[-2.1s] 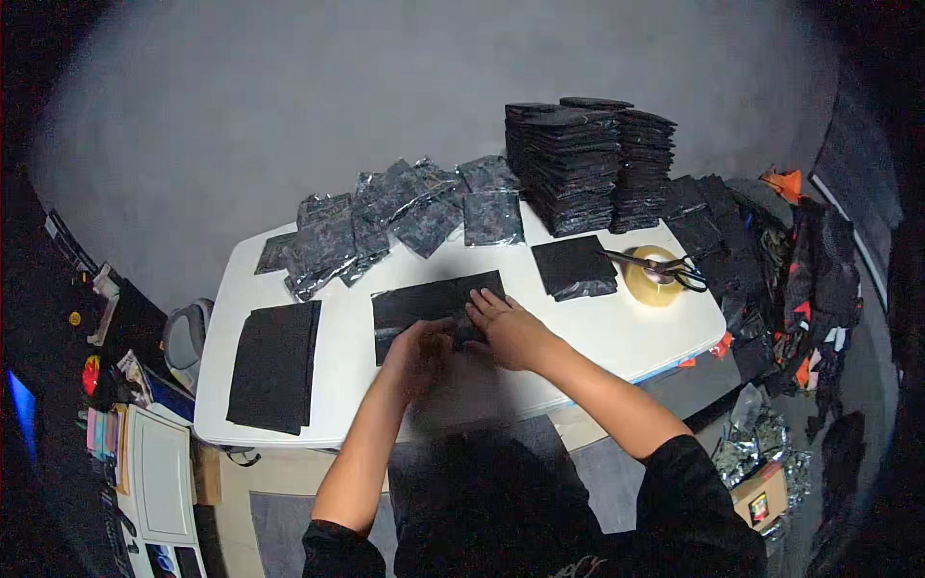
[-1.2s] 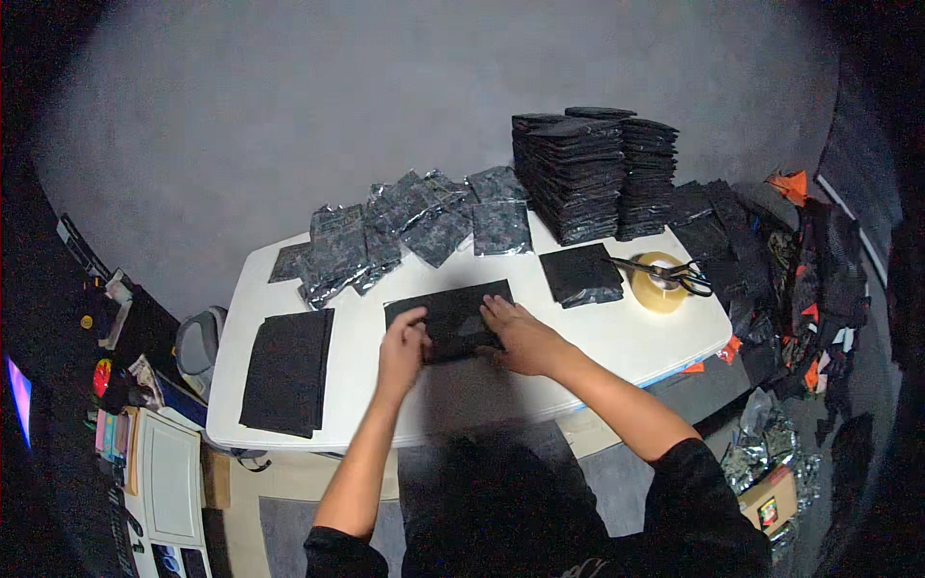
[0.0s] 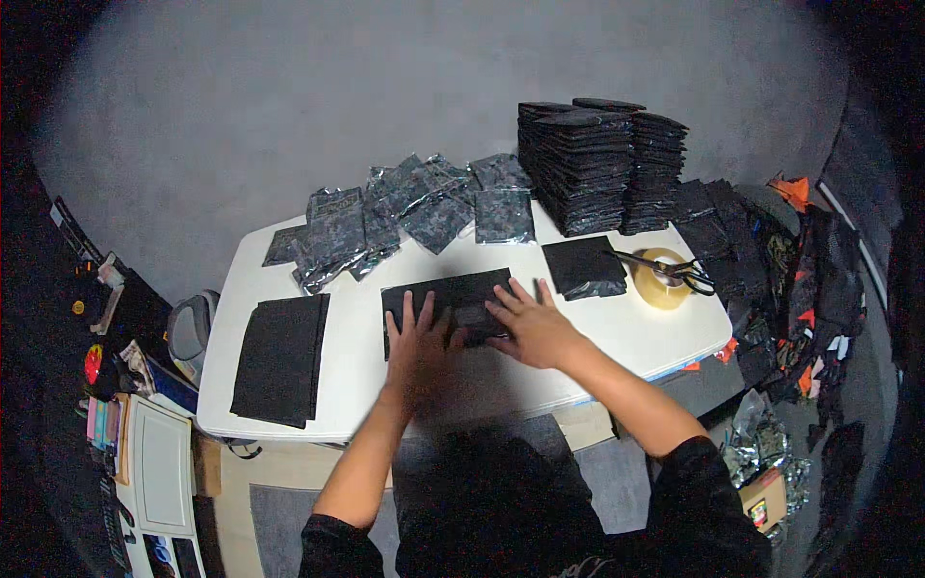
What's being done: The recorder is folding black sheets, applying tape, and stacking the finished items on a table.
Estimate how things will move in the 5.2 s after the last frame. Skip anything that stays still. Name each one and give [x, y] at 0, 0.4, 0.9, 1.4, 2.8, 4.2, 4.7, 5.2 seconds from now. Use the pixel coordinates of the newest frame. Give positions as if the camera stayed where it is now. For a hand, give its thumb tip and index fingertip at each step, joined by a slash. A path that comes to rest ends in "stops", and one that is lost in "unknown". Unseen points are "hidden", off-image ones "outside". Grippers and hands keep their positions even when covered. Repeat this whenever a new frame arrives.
black plastic package: [449, 311] [439, 317] [468, 328] [473, 326] [451, 339] [437, 289] [439, 273] [438, 282]
left hand: [456, 334]/[442, 310] [433, 300]/[442, 289] [452, 307]/[453, 272] [463, 321]/[459, 276] [407, 348]/[408, 346] [393, 281]/[381, 300] [387, 275]/[375, 294] [416, 280]/[416, 268]
right hand: [494, 345]/[488, 301] [500, 318]/[483, 313] [471, 306]/[459, 281] [477, 334]/[462, 303] [489, 331]/[489, 334] [483, 241]/[492, 257] [491, 229]/[500, 249] [488, 249]/[479, 251]

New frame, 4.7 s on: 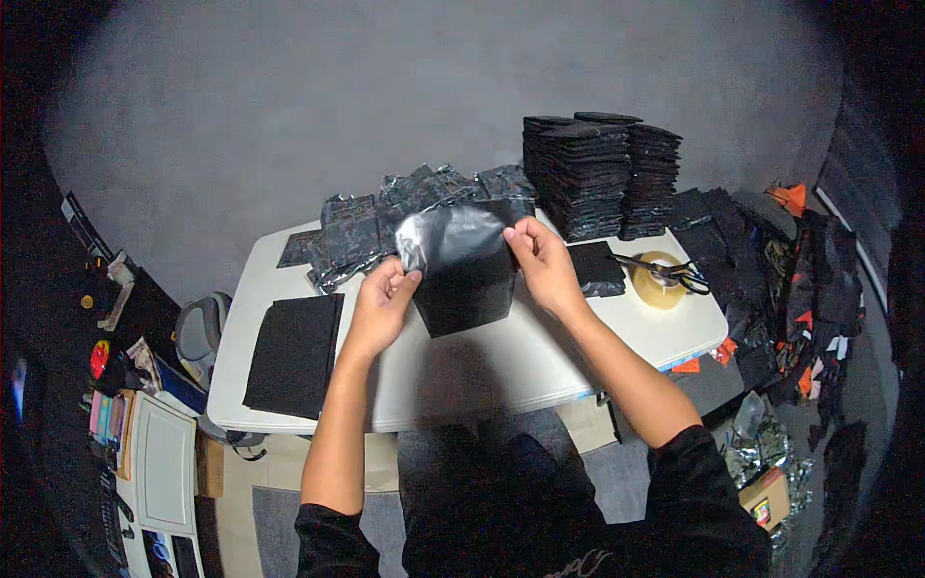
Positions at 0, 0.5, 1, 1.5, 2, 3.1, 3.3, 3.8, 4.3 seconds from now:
black plastic package: [461, 269] [458, 279] [452, 271] [463, 265] [468, 346] [462, 326] [462, 327] [463, 326] [454, 323]
left hand: [413, 269]/[402, 287] [439, 277]/[438, 266] [422, 261]/[426, 261] [431, 260]/[437, 263] [435, 391]/[453, 368] [423, 323]/[417, 331] [423, 328]/[415, 334] [435, 335]/[424, 324] [466, 366]/[462, 333]
right hand: [508, 231]/[515, 249] [505, 249]/[496, 252] [500, 341]/[520, 341] [495, 254]/[504, 266] [524, 375]/[516, 366] [493, 300]/[500, 314] [492, 302]/[500, 315] [489, 304]/[499, 314] [483, 338]/[481, 305]

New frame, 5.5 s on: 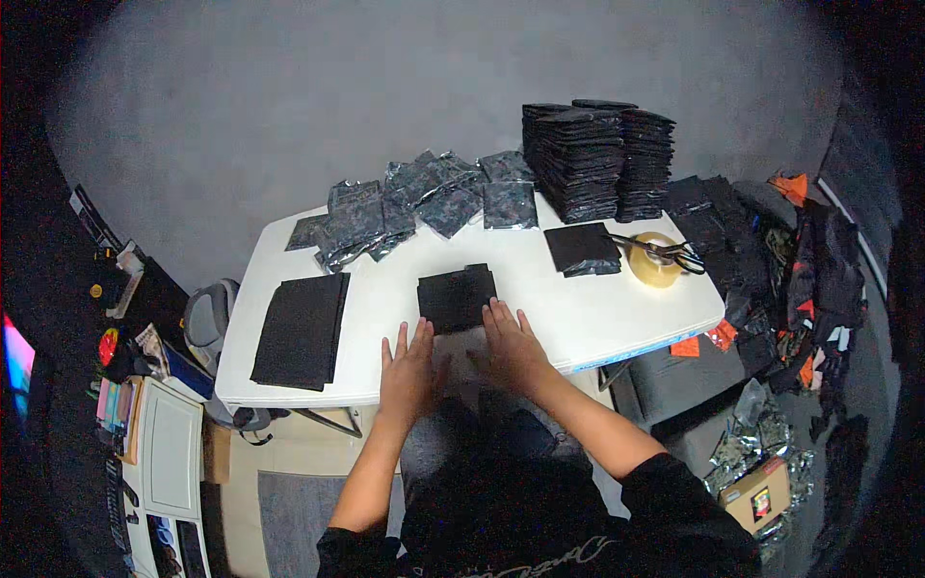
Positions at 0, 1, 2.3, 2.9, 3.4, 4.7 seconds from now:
left hand: [447, 360]/[427, 325] [550, 376]/[554, 367] [423, 279]/[443, 272] [421, 280]/[443, 276] [419, 279]/[441, 279] [434, 283]/[435, 280]
right hand: [475, 354]/[491, 307] [567, 320]/[560, 307] [457, 342]/[453, 302] [456, 341]/[452, 305] [459, 340]/[453, 305] [470, 304]/[470, 271]

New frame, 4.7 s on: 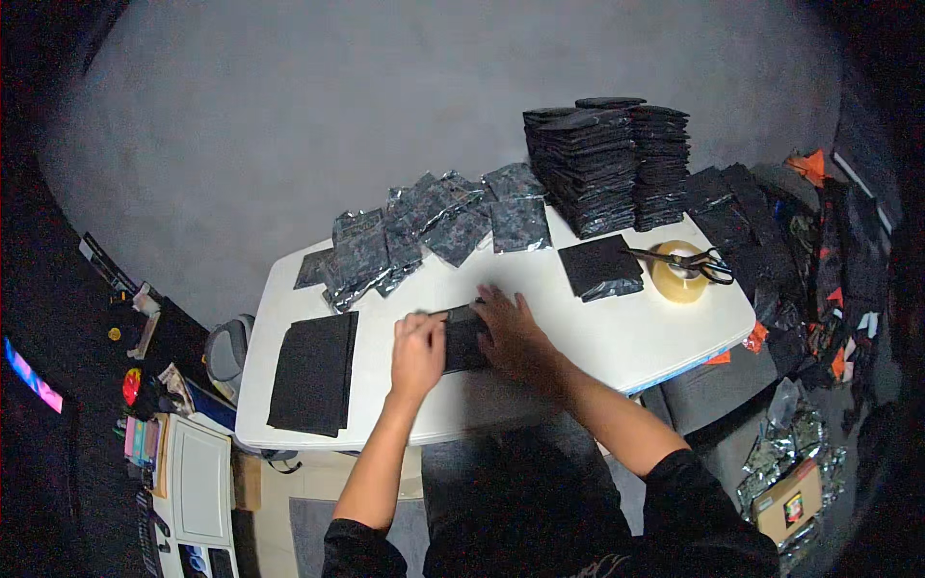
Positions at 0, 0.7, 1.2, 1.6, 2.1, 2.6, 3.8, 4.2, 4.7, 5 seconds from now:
black plastic package: [462, 338] [456, 338] [465, 333] [468, 344] [474, 334] [474, 339] [535, 297] [587, 273] [604, 260] [611, 256]
left hand: [435, 322]/[437, 316] [437, 342]/[424, 316] [438, 331]/[439, 308] [457, 395]/[460, 371] [494, 357]/[469, 317] [492, 351]/[466, 316] [501, 276]/[499, 270] [560, 269]/[548, 248] [584, 272]/[571, 245] [589, 291]/[570, 251]
right hand: [477, 339]/[474, 303] [479, 337]/[478, 301] [487, 319]/[476, 296] [516, 384]/[511, 366] [486, 362]/[475, 318] [489, 354]/[482, 312] [570, 319]/[571, 285] [668, 276]/[672, 257] [668, 265]/[668, 253] [632, 262]/[636, 239]

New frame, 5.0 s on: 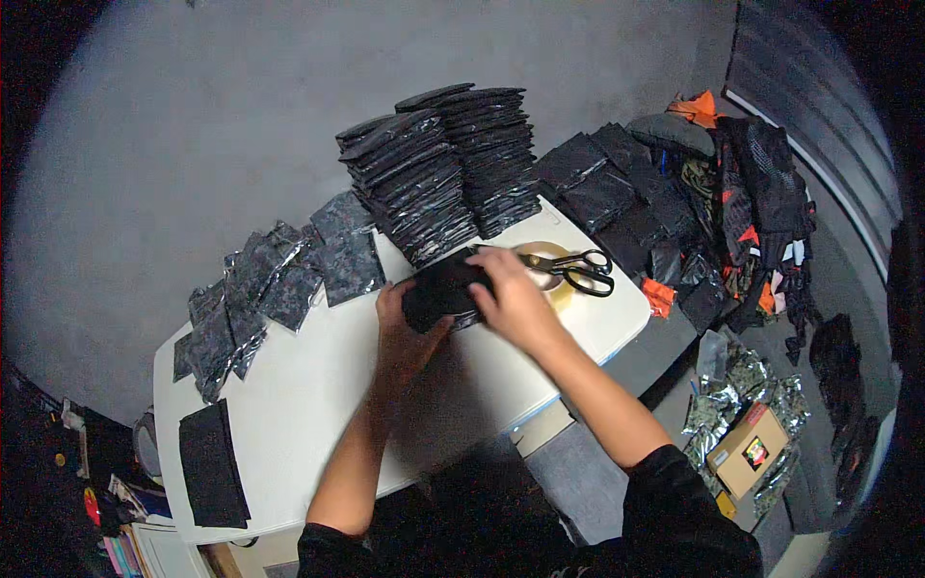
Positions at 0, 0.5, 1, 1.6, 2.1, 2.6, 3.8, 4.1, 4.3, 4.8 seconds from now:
black plastic package: [445, 289] [433, 288] [435, 285] [436, 293] [436, 293] [436, 293] [436, 293] [417, 299] [452, 287] [442, 294]
small stack of black packages: [464, 318] [464, 318] [464, 318] [464, 318] [464, 318] [464, 318] [464, 318] [424, 303] [457, 295] [440, 285]
black scissors: [556, 266] [556, 266] [556, 266] [556, 266] [556, 266] [531, 260] [298, 402] [306, 404] stops
roll of clear yellowish tape: [543, 276] [543, 276] [543, 276] [543, 276] [543, 276] [527, 273] [296, 410] stops
left hand: [441, 323]/[408, 285] [415, 297]/[399, 282] [421, 295]/[409, 284] [351, 439]/[351, 440] [454, 423]/[441, 422] [543, 309]/[534, 291] [311, 424]/[307, 417] [362, 328]/[365, 316] [416, 296]/[418, 299] [423, 304]/[413, 282]
right hand: [474, 287]/[475, 258] [451, 299]/[465, 259] [455, 300]/[466, 259] [398, 440]/[380, 420] [513, 353]/[518, 332] [547, 277]/[544, 256] [330, 408]/[316, 382] [427, 287]/[441, 270] [454, 271]/[480, 265] [466, 284]/[474, 256]

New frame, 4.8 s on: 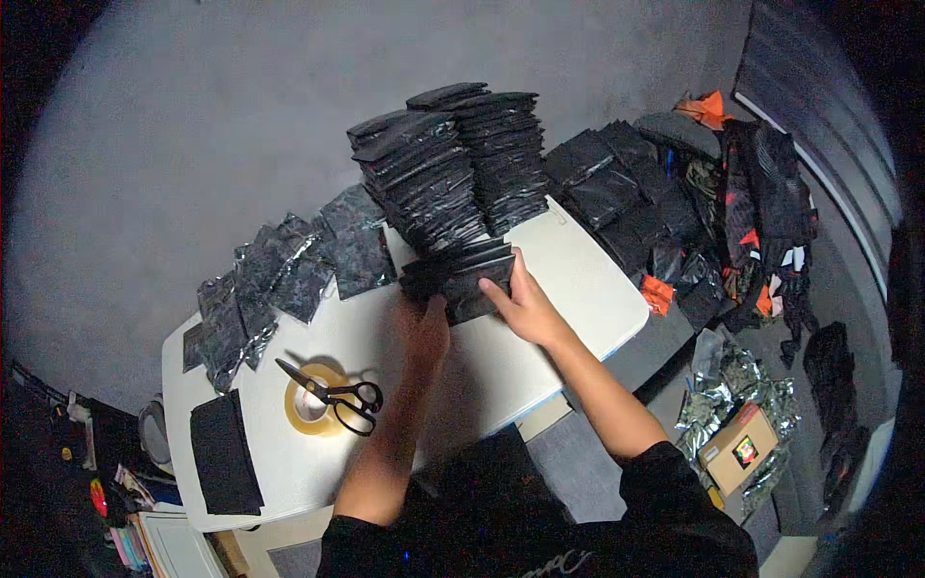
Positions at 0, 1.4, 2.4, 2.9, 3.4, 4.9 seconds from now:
black plastic package: [462, 289] [412, 116] hidden hidden hidden hidden
small stack of black packages: [460, 279] [412, 123] hidden hidden hidden hidden
black scissors: [327, 394] [327, 394] [321, 390] [368, 361] [428, 335] [428, 335]
roll of clear yellowish tape: [318, 399] [318, 399] [319, 401] [321, 401] [323, 400] [339, 363]
left hand: [444, 297]/[434, 276] [378, 106]/[385, 125] [319, 428]/[314, 424] [301, 438]/[283, 420] [290, 405]/[285, 395] [298, 362]/[299, 348]
right hand: [487, 282]/[495, 255] [414, 99]/[433, 103] [347, 419]/[335, 373] [388, 379]/[388, 348] [371, 399]/[352, 378] [374, 374]/[358, 376]

